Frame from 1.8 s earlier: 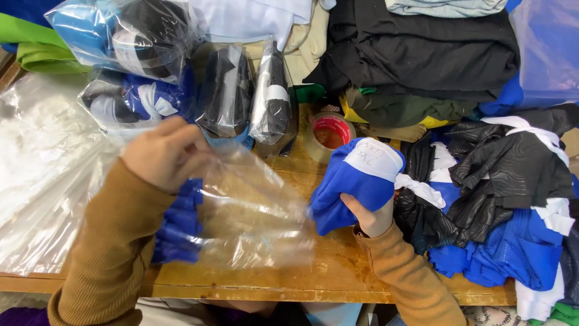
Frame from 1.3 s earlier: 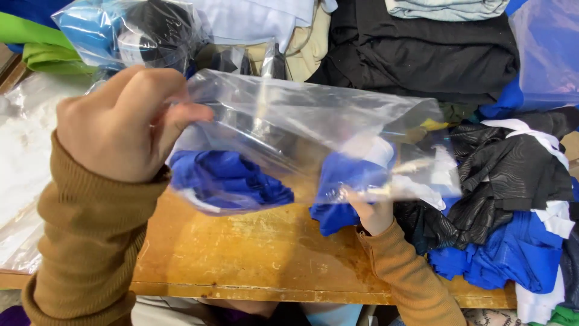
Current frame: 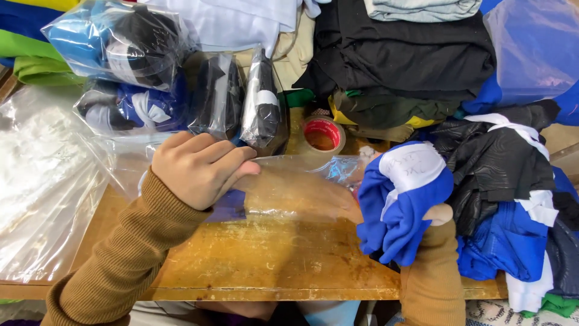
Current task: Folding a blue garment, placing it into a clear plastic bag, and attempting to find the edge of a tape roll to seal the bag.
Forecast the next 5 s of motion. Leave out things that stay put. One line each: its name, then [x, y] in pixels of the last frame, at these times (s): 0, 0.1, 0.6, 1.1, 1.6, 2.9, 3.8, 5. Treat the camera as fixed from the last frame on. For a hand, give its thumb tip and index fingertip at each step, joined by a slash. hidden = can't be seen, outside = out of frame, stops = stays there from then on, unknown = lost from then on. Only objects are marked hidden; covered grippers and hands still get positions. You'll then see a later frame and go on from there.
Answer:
blue fabric bundle with labeled white band: [404, 199] [405, 195] [382, 215] [328, 205] [310, 211] [311, 233] [305, 205] [284, 196]
clear plastic bag: [267, 188] [268, 190] [266, 194] [266, 198] [264, 214] [231, 182] [277, 204] [282, 208]
blue fabric bundle with knotted white tie: [226, 205] [227, 205] [230, 208] [160, 191] [169, 189] [199, 183] [226, 218] [240, 228]
left hand: [262, 166]/[236, 163] [261, 168]/[238, 163] [264, 178]/[248, 165] [274, 181]/[254, 174] [296, 205]/[282, 173] [332, 200]/[331, 165] [213, 200]/[208, 195] [243, 213]/[241, 197]
right hand: [392, 217]/[381, 173] [398, 210]/[381, 165] [389, 228]/[371, 172] [327, 228]/[329, 166] [307, 234]/[309, 174] [295, 227]/[300, 182] [311, 234]/[333, 196] [293, 226]/[308, 186]

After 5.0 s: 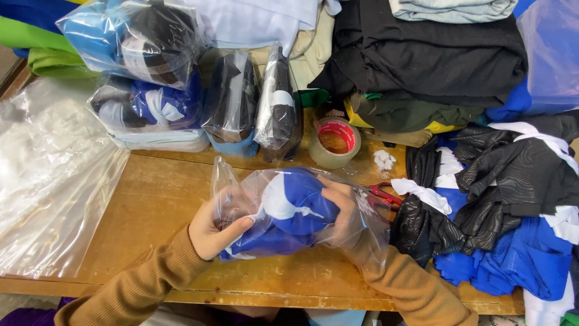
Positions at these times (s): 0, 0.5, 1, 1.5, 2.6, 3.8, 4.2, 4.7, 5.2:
blue fabric bundle with labeled white band: [297, 201] [289, 206] [289, 217] [290, 217] [271, 200] [262, 199] [265, 199] [268, 196] [271, 195]
clear plastic bag: [294, 213] [293, 216] [284, 235] [282, 232] [277, 223] [280, 226] [285, 228] [294, 225] [297, 224]
blue fabric bundle with knotted white tie: [253, 237] [261, 247] [255, 275] [224, 252] [224, 252] [224, 252] [224, 252] [242, 246] [245, 247]
left hand: [253, 217]/[251, 199] [249, 210]/[235, 182] [291, 222]/[279, 171] [298, 188]/[287, 190] [321, 265]/[334, 248] [324, 295]/[336, 261] [198, 199]/[177, 179] [237, 214]/[228, 182] [230, 200]/[227, 179]
right hand: [305, 233]/[322, 192] [313, 232]/[301, 185] [300, 242]/[290, 199] [297, 222]/[303, 193] [286, 226]/[293, 184] [272, 218]/[282, 183] [278, 223]/[286, 184] [271, 213]/[268, 208] [280, 221]/[266, 213]

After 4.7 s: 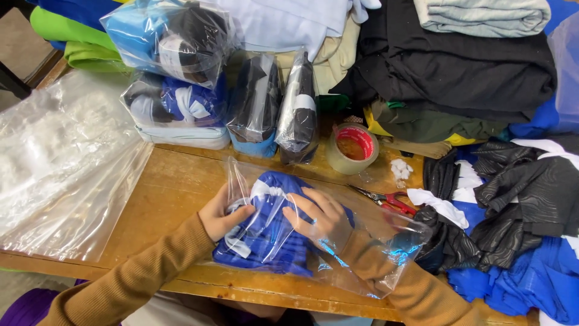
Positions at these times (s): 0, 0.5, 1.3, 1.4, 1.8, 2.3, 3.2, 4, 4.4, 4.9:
blue fabric bundle with labeled white band: [285, 197] [288, 197] [302, 202] [301, 199] [299, 197] [298, 198] [275, 194] [268, 193] [271, 198] [265, 198]
left hand: [251, 213]/[244, 181] [246, 199]/[243, 179] [249, 198]/[258, 187] [248, 199]/[255, 184] [263, 198]/[268, 188] [266, 205]/[265, 203] [271, 208]/[263, 183] [260, 236]/[212, 188] [242, 212]/[216, 186] [267, 225]/[259, 200]
right hand: [287, 215]/[284, 210] [295, 224]/[281, 214] [299, 242]/[291, 242] [294, 257]/[284, 237] [280, 271]/[281, 235] [294, 269]/[302, 249] [285, 229]/[269, 191] [284, 207]/[288, 178] [286, 223]/[286, 174] [273, 213]/[284, 183]

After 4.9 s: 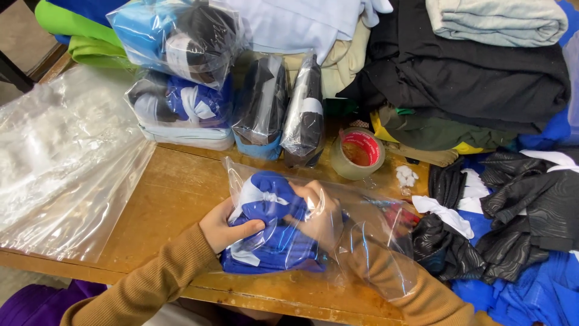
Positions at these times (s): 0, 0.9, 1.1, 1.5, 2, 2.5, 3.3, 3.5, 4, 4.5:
blue fabric bundle with labeled white band: [270, 201] [269, 199] [269, 200] [263, 203] [265, 199] [275, 194] [320, 199] [314, 195] [310, 195] [297, 206]
left hand: [271, 229]/[263, 203] [279, 243]/[263, 196] [280, 244]/[262, 196] [264, 205]/[258, 191] [263, 211]/[223, 168] [258, 206]/[216, 168] [329, 206]/[316, 173] [325, 198]/[310, 169] [324, 198]/[310, 169] [320, 202]/[308, 173]
right hand: [277, 216]/[289, 187] [268, 217]/[277, 181] [273, 214]/[276, 187] [264, 225]/[269, 185] [271, 218]/[262, 185] [321, 211]/[323, 189] [384, 221]/[366, 201] [340, 228]/[337, 184] [313, 214]/[324, 195] [338, 260]/[326, 258]

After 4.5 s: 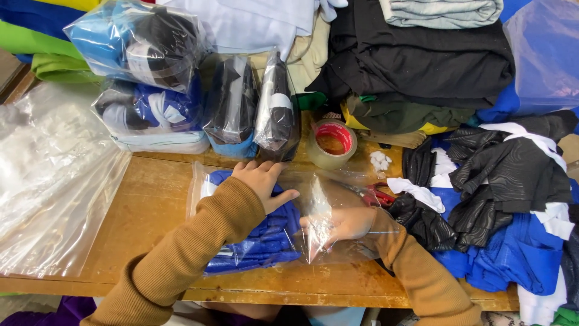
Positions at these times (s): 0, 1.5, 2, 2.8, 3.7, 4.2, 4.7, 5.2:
blue fabric bundle with labeled white band: [276, 199] [328, 169] [323, 194] [328, 206] [348, 211] [344, 225] [275, 194] [273, 193]
clear plastic bag: [282, 217] [320, 127] [316, 143] [306, 152] [331, 171] [324, 175] [239, 159] [237, 157]
blue fabric bundle with knotted white tie: [258, 245] [288, 168] [278, 188] [277, 199] [303, 197] [292, 221] [222, 194] [218, 191]
left hand: [297, 192]/[284, 167] [288, 182]/[269, 156] [301, 191]/[285, 147] [245, 139]/[254, 134] [271, 220]/[258, 177] [278, 190]/[276, 176] [190, 156]/[182, 132] [188, 159]/[188, 140]
right hand: [320, 247]/[309, 247] [342, 172]/[339, 166] [344, 185]/[336, 167] [363, 176]/[337, 175] [385, 169]/[365, 161] [382, 197]/[355, 186] [303, 143]/[305, 125] [302, 204]/[295, 193]

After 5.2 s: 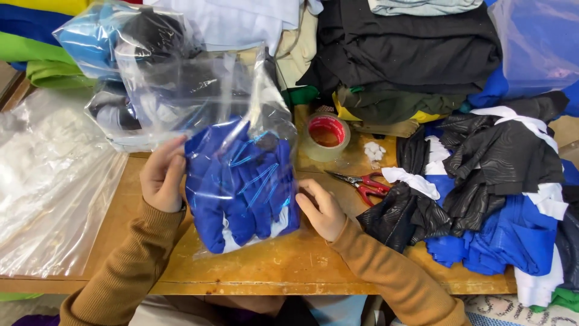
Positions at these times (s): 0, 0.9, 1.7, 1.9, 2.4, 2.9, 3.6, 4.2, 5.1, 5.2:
blue fabric bundle with labeled white band: [267, 186] [272, 178] [271, 174] [269, 173] [269, 173] [268, 173] [264, 171] stops
clear plastic bag: [231, 152] [247, 145] [244, 139] [243, 139] [244, 137] [242, 136] stops
blue fabric bundle with knotted white tie: [213, 186] [224, 167] [220, 171] [218, 170] [219, 170] [217, 169] [213, 167] stops
left hand: [182, 156]/[181, 137] [255, 243]/[272, 230] [297, 213]/[302, 210] [296, 211]/[300, 208] [299, 212]/[296, 214] [300, 211]/[296, 213] [305, 213]/[296, 215] [297, 207]/[290, 215] [290, 208]/[289, 206] [290, 208]/[289, 207]
right hand: [296, 195]/[289, 186] [301, 236]/[307, 217] [302, 224]/[309, 221] [302, 224]/[308, 223] [302, 221]/[311, 223] [298, 207]/[308, 207] [319, 156]/[320, 141] [315, 117]/[318, 121] [317, 217]/[312, 207] [318, 220]/[313, 208]

